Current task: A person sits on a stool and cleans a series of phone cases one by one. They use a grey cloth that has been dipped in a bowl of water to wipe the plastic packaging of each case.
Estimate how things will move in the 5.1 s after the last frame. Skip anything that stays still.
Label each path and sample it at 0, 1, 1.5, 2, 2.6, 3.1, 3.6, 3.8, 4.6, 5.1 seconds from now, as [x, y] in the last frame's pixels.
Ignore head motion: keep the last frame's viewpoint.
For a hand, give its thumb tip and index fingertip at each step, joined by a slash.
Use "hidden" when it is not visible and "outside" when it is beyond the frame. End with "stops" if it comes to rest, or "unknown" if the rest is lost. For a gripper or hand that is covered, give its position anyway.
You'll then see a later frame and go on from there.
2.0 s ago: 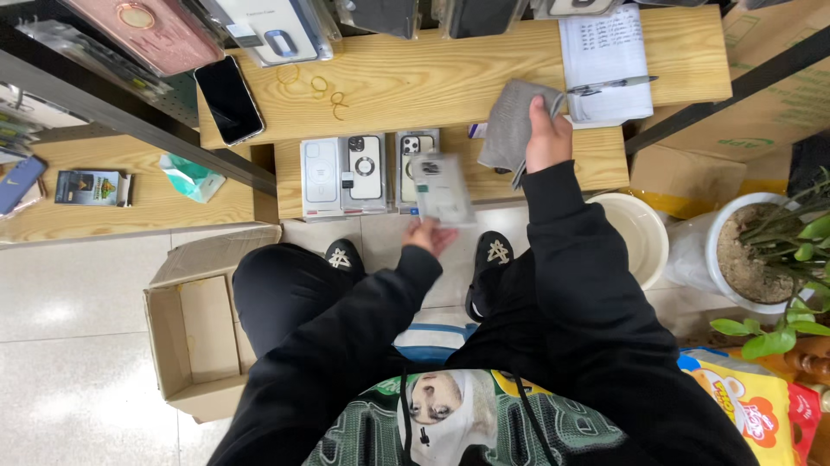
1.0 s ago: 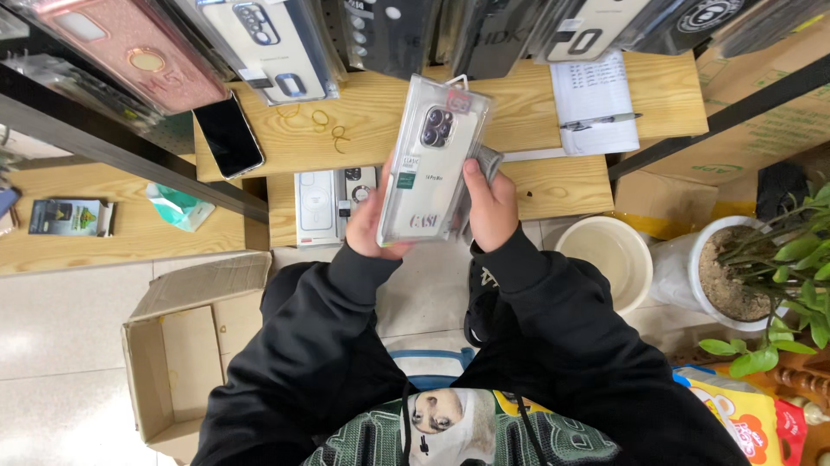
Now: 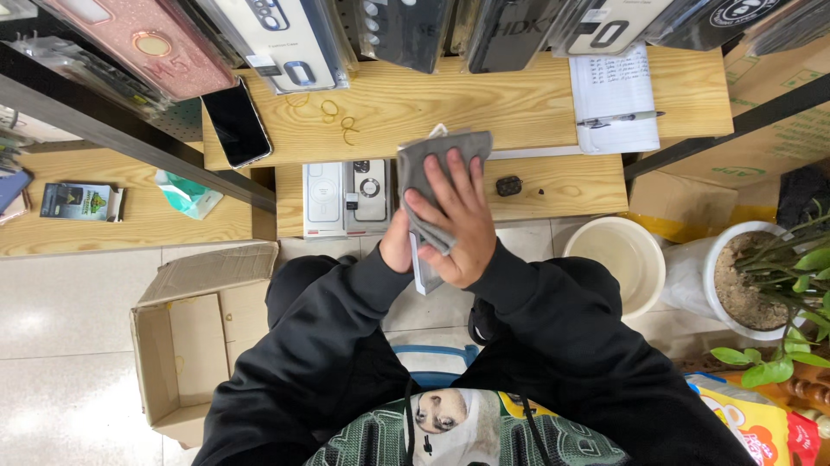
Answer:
grey cleaning cloth: [438, 175] [473, 180] [425, 225] [439, 264] [461, 191] [418, 233] [421, 272] [480, 208] [443, 257] [498, 229]
packaged clear phone case labelled CASE: [428, 220] [449, 237] [412, 191] [358, 170] [437, 252] [402, 195] [337, 175] [372, 189] [418, 213] [404, 199]
left hand: [395, 188]/[438, 189] [453, 216]/[469, 184] [367, 174]/[425, 170] [334, 176]/[366, 140] [421, 240]/[446, 198] [349, 187]/[427, 170] [323, 172]/[381, 138] [349, 170]/[389, 148] [381, 183]/[421, 174] [365, 167]/[385, 146]
right hand: [420, 260]/[404, 199] [472, 242]/[459, 174] [412, 285]/[390, 240] [447, 258]/[454, 261] [455, 243]/[458, 182] [407, 305]/[376, 267] [448, 276]/[414, 242] [509, 198]/[483, 185] [475, 326]/[431, 275] [539, 228]/[522, 192]

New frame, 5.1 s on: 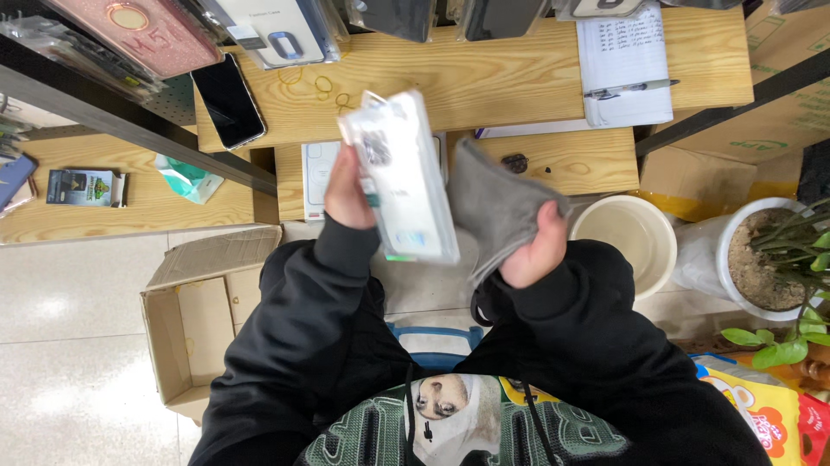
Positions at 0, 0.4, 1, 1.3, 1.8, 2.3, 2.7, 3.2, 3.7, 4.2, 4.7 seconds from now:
grey cleaning cloth: [495, 207] [473, 201] [456, 216] [482, 186] [472, 214] [478, 188] [459, 220] [458, 183] [456, 224] [475, 194] [483, 183]
packaged clear phone case labelled CASE: [399, 179] [416, 191] [347, 144] [399, 186] [427, 187] [442, 196] [392, 164] [418, 190] [388, 165] [439, 202] [440, 211]
left hand: [357, 146]/[378, 123] [372, 157]/[386, 124] [266, 161]/[313, 111] [388, 242]/[380, 127] [460, 234]/[420, 149] [464, 234]/[441, 162] [425, 192]/[373, 128] [451, 225]/[436, 160] [426, 195]/[372, 126] [465, 242]/[441, 168] [465, 265]/[448, 169]
right hand: [538, 205]/[522, 168] [473, 238]/[458, 185] [472, 199]/[446, 177] [503, 185]/[505, 164] [482, 232]/[462, 179] [495, 208]/[480, 153] [469, 225]/[440, 187] [462, 216]/[443, 171] [465, 235]/[432, 204] [494, 217]/[451, 178] [504, 196]/[468, 164]

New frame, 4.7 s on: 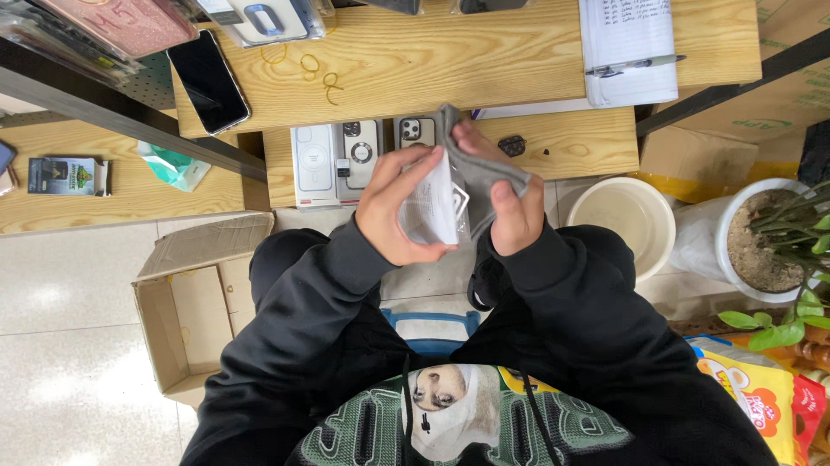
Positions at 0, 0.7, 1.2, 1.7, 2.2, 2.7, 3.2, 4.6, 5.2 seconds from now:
grey cleaning cloth: [477, 171] [453, 196] [452, 194] [473, 178] [426, 183] [397, 245] [457, 215] [426, 200] [479, 167]
packaged clear phone case labelled CASE: [433, 201] [404, 166] [403, 166] [396, 184] [411, 228] [352, 161] [349, 158] [330, 164] [428, 211]
left hand: [460, 256]/[440, 156] [444, 207]/[396, 131] [446, 207]/[394, 128] [360, 156]/[389, 113] [375, 161]/[421, 149] [277, 131]/[373, 96] [270, 138]/[320, 119] [262, 149]/[336, 116] [380, 161]/[415, 153]
right hand: [500, 185]/[462, 150] [463, 229]/[436, 188] [467, 224]/[434, 187] [513, 154]/[478, 137] [390, 251]/[379, 188] [389, 304]/[353, 272] [473, 261]/[441, 205] [432, 221]/[417, 184] [495, 220]/[479, 150]

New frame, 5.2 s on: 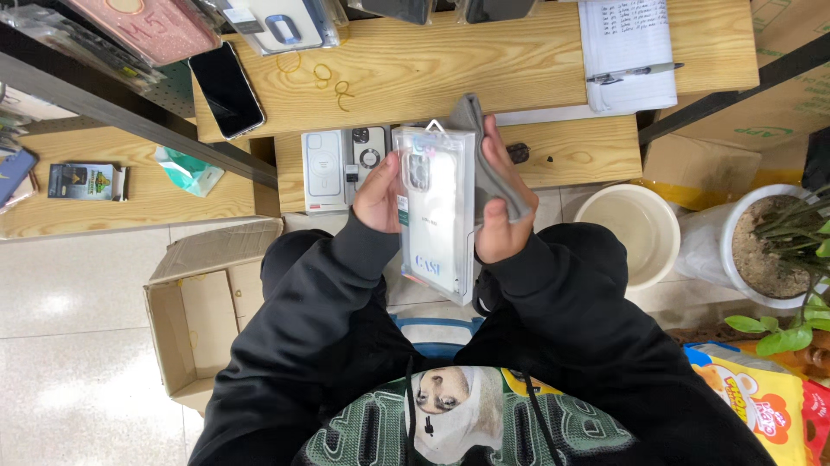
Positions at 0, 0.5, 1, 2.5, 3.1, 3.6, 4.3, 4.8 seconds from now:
grey cleaning cloth: [486, 162] [486, 165] [445, 233] [406, 221] [483, 181] [516, 152] [448, 179] [417, 226]
packaged clear phone case labelled CASE: [436, 211] [437, 204] [371, 154] [381, 151] [399, 170] [452, 195] [440, 236] [407, 178]
left hand: [390, 163]/[424, 155] [396, 158]/[420, 154] [314, 136]/[348, 127] [375, 148]/[356, 124] [424, 167]/[357, 125] [409, 172]/[394, 135] [417, 207]/[452, 166] [361, 160]/[411, 140]
right hand: [502, 212]/[486, 147] [496, 207]/[469, 147] [461, 265]/[422, 226] [410, 282]/[385, 240] [530, 189]/[540, 164] [537, 174]/[511, 128] [433, 246]/[425, 179] [403, 298]/[368, 260]

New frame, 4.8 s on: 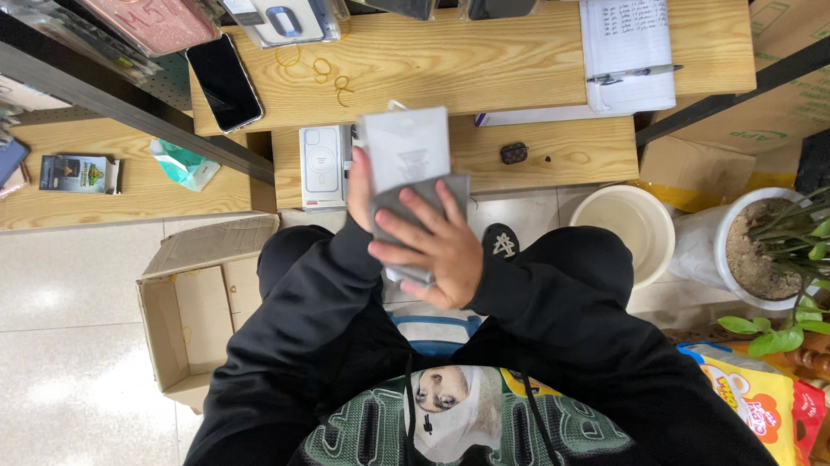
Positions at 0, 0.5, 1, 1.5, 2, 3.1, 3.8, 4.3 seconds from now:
grey cleaning cloth: [418, 223] [485, 182] [432, 178] [400, 235] [468, 207] [410, 232] [436, 258] [455, 206]
packaged clear phone case labelled CASE: [407, 175] [391, 182] [429, 233] [388, 166] [377, 168] [384, 162] [361, 151] [433, 130]
left hand: [361, 156]/[412, 137] [347, 133]/[390, 110] [410, 173]/[435, 157] [336, 142]/[397, 122] [324, 133]/[358, 101] [324, 132]/[382, 107] [326, 106]/[317, 90] [330, 101]/[292, 91]
right hand: [402, 295]/[368, 257] [522, 180]/[481, 146] [415, 242]/[410, 179] [398, 293]/[372, 248] [492, 202]/[491, 190] [396, 295]/[365, 257] [444, 260]/[412, 237] [479, 186]/[480, 181]

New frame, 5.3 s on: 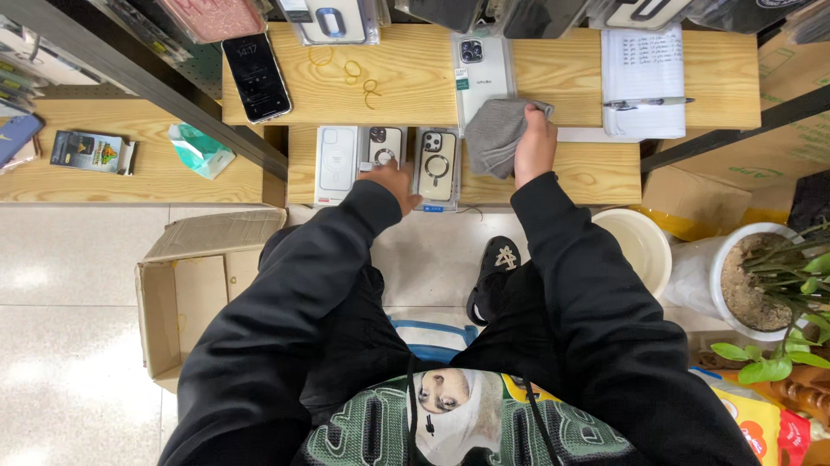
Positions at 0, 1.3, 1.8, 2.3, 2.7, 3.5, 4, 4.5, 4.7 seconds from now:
grey cleaning cloth: [498, 135] [490, 166] [510, 144] [488, 192] [522, 167] [480, 111] [454, 130] [424, 200] [429, 199]
packaged dark-rimmed phone case with magnetic ring: [437, 166] [436, 164] [447, 199] [424, 194] [457, 177] [467, 174] [450, 182] [421, 115] [403, 105]
left hand: [421, 205]/[405, 181] [450, 198]/[447, 206] [465, 241]/[449, 240] [456, 255]/[442, 247] [418, 165]/[446, 144] [434, 147]/[475, 118] [423, 137]/[454, 123] [351, 102]/[425, 88] [325, 92]/[395, 68]
right hand: [529, 103]/[525, 107] [520, 147]/[524, 153] [537, 115]/[541, 123] [486, 177]/[487, 180] [494, 160]/[490, 148] [468, 182]/[472, 107] [435, 198]/[432, 138] [422, 257]/[400, 214] [451, 241]/[418, 210]

